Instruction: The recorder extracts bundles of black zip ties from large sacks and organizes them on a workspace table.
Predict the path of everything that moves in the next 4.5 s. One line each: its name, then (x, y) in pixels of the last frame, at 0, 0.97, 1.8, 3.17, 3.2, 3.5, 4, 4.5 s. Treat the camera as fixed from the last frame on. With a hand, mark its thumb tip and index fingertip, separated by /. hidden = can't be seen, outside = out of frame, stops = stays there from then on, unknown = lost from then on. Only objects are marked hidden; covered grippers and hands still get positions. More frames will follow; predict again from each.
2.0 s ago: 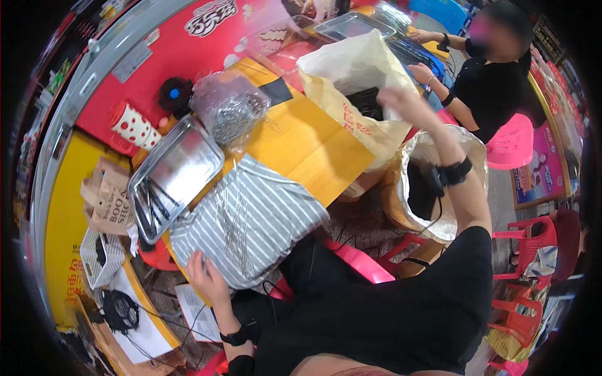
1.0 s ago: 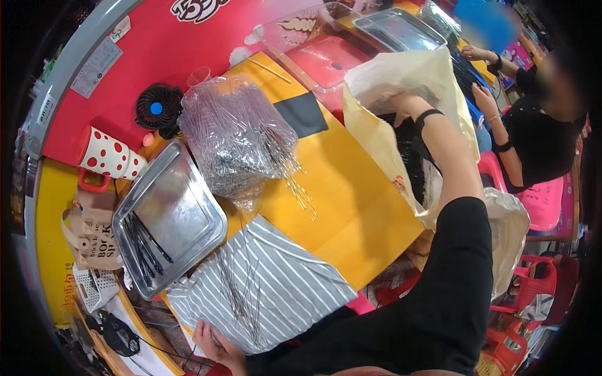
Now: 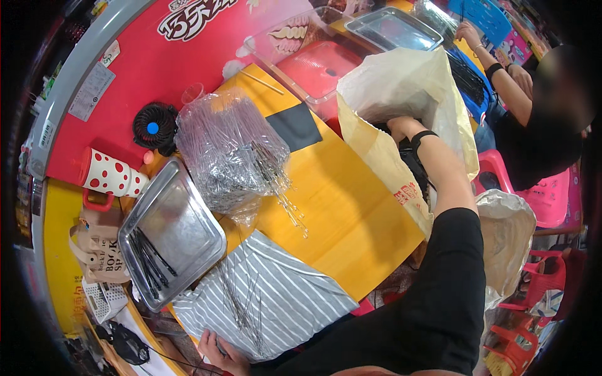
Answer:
bundle of black zip ties: hidden hidden (423, 85) (392, 270) (390, 269) (361, 242) (319, 251) (326, 251)
right hand: (396, 148)/(397, 134) (406, 140)/(398, 129) (446, 107)/(442, 85) (404, 244)/(412, 206) (399, 247)/(406, 211) (368, 228)/(376, 202) (331, 237)/(350, 183) (376, 193)/(369, 176)

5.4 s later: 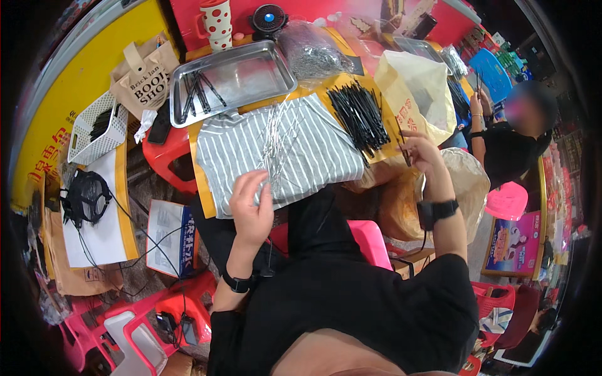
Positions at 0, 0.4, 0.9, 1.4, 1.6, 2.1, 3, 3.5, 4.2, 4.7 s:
black two-pronged tie: (403, 141) (311, 157) (254, 158) (255, 157) (251, 161) (265, 171) (267, 173) (277, 175) (267, 179) (273, 175)
thin silver wire: hidden hidden hidden (298, 110) (301, 115) (281, 179) (281, 184) hidden hidden hidden
left hand: (265, 185)/(264, 175) (312, 200)/(324, 203) (270, 199)/(275, 192) (267, 202)/(270, 191) (268, 203)/(269, 192) (276, 204)/(276, 186) (278, 209)/(279, 189) (268, 213)/(270, 200) (269, 201)/(272, 199) (270, 200)/(274, 198)
right hand: (403, 146)/(398, 135) (313, 189)/(302, 163) (302, 121)/(305, 114) (306, 104)/(308, 96) (314, 101)/(314, 99) (298, 158)/(294, 161) (294, 162)/(290, 162) (305, 135)/(299, 145) (303, 151)/(294, 158) (293, 165)/(288, 159)

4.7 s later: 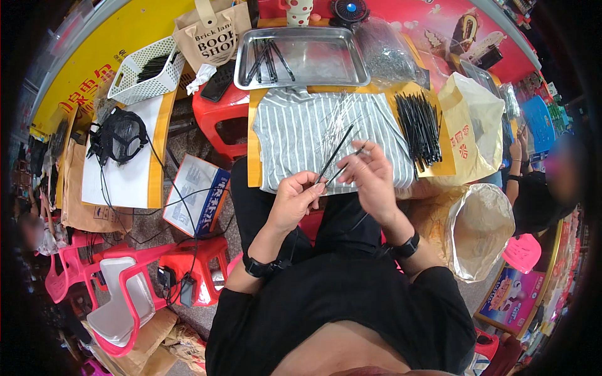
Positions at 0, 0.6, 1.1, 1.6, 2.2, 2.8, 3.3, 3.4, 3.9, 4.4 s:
black two-pronged tie: (339, 162) (343, 162) (272, 128) (264, 86) (263, 55) hidden hidden hidden hidden hidden
black two-pronged tie: hidden hidden hidden hidden hidden (396, 145) (376, 157) (361, 154) (300, 140) (319, 144)
left hand: (322, 185)/(325, 184) (326, 185)/(330, 185) (273, 162)/(270, 142) (262, 112)/(260, 92) (299, 99)/(298, 88) (361, 171)/(364, 168) (363, 186)/(370, 181) (347, 183)/(354, 177) (301, 178)/(307, 167) (316, 180)/(322, 171)
right hand: (357, 157)/(352, 150) (338, 172)/(338, 168) (407, 140)/(411, 135) (413, 132)/(413, 127) (415, 135)/(419, 121) (413, 135)/(413, 123) (374, 165)/(371, 147) (373, 152)/(368, 142) (348, 131)/(354, 121) (360, 135)/(357, 129)

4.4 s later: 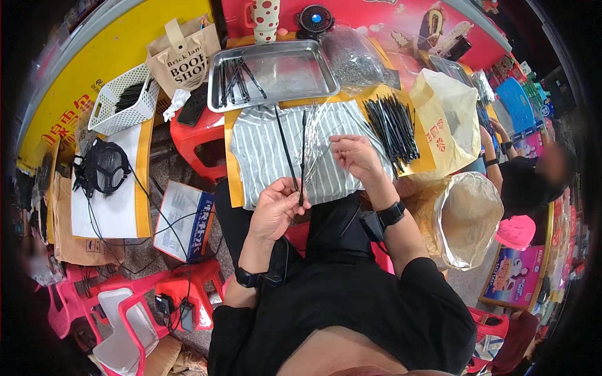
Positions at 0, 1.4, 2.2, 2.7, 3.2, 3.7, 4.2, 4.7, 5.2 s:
black two-pronged tie: (295, 158) (308, 168) (313, 171) (313, 170) (313, 174) (301, 184) (304, 175) stops
thin silver wire: (325, 150) (308, 177) hidden hidden hidden hidden hidden hidden hidden
left hand: (296, 194)/(301, 184) (303, 198)/(305, 184) (306, 200)/(309, 180) (305, 200)/(309, 180) (289, 204)/(294, 192) (298, 209)/(298, 201) (301, 195)/(309, 189) (299, 195)/(304, 191) (297, 194)/(301, 190)
right hand: (335, 144)/(332, 139) (321, 172)/(314, 165) (320, 174)/(313, 166) (322, 173)/(315, 166) (345, 143)/(335, 152) (338, 147)/(331, 152) (328, 145)/(321, 149) (328, 150)/(320, 153) (306, 183)/(305, 176)

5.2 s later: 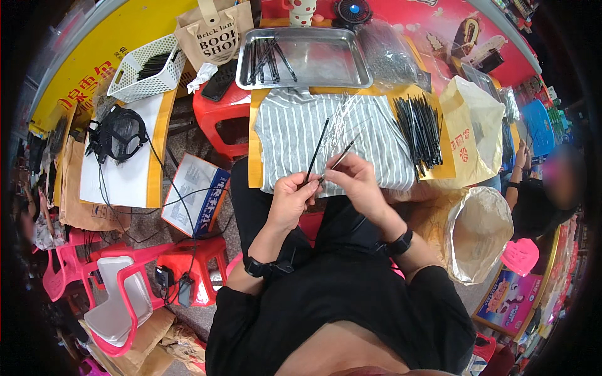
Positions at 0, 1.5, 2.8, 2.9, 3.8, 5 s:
black two-pronged tie: (326, 160) (277, 132) stops
left hand: (317, 182)/(321, 178) (319, 166)/(318, 148) (318, 177)/(323, 169) (318, 177)/(323, 168) (322, 183)/(329, 169) (323, 184)/(328, 173)
right hand: (328, 173)/(328, 165) (407, 151)/(413, 139) (365, 127)/(362, 123) (362, 127)/(360, 124) (396, 126)/(397, 125) (380, 140)/(380, 134)

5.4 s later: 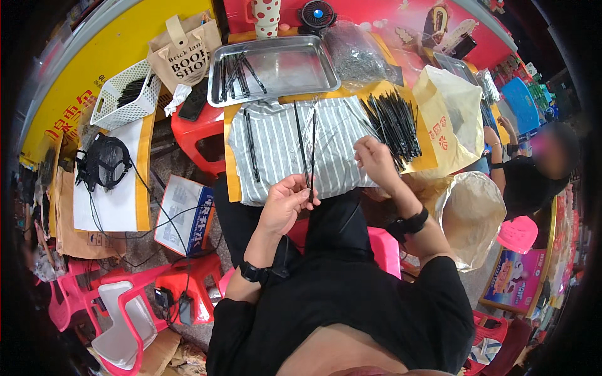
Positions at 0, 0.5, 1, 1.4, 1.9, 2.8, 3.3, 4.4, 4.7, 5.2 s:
black two-pronged tie: (308, 152) (314, 160) (312, 159) (310, 158) (312, 168) (314, 170) (316, 168) (248, 138) (252, 135) (255, 145)
thin silver wire: (357, 174) (318, 178) hidden hidden hidden hidden hidden hidden hidden hidden
left hand: (307, 190)/(314, 179) (308, 192)/(315, 179) (305, 192)/(313, 177) (305, 191)/(313, 178) (303, 196)/(310, 184) (304, 194)/(303, 191) (303, 194)/(306, 185) (249, 164)/(238, 142) (256, 166)/(248, 146) (317, 179)/(318, 170)
right hand: (357, 147)/(356, 149) (333, 162)/(326, 169) (326, 168)/(321, 174) (325, 168)/(319, 175) (328, 165)/(322, 173) (331, 152)/(323, 160) (308, 184)/(308, 183) (340, 171)/(341, 163) (387, 144)/(390, 136) (362, 167)/(367, 157)

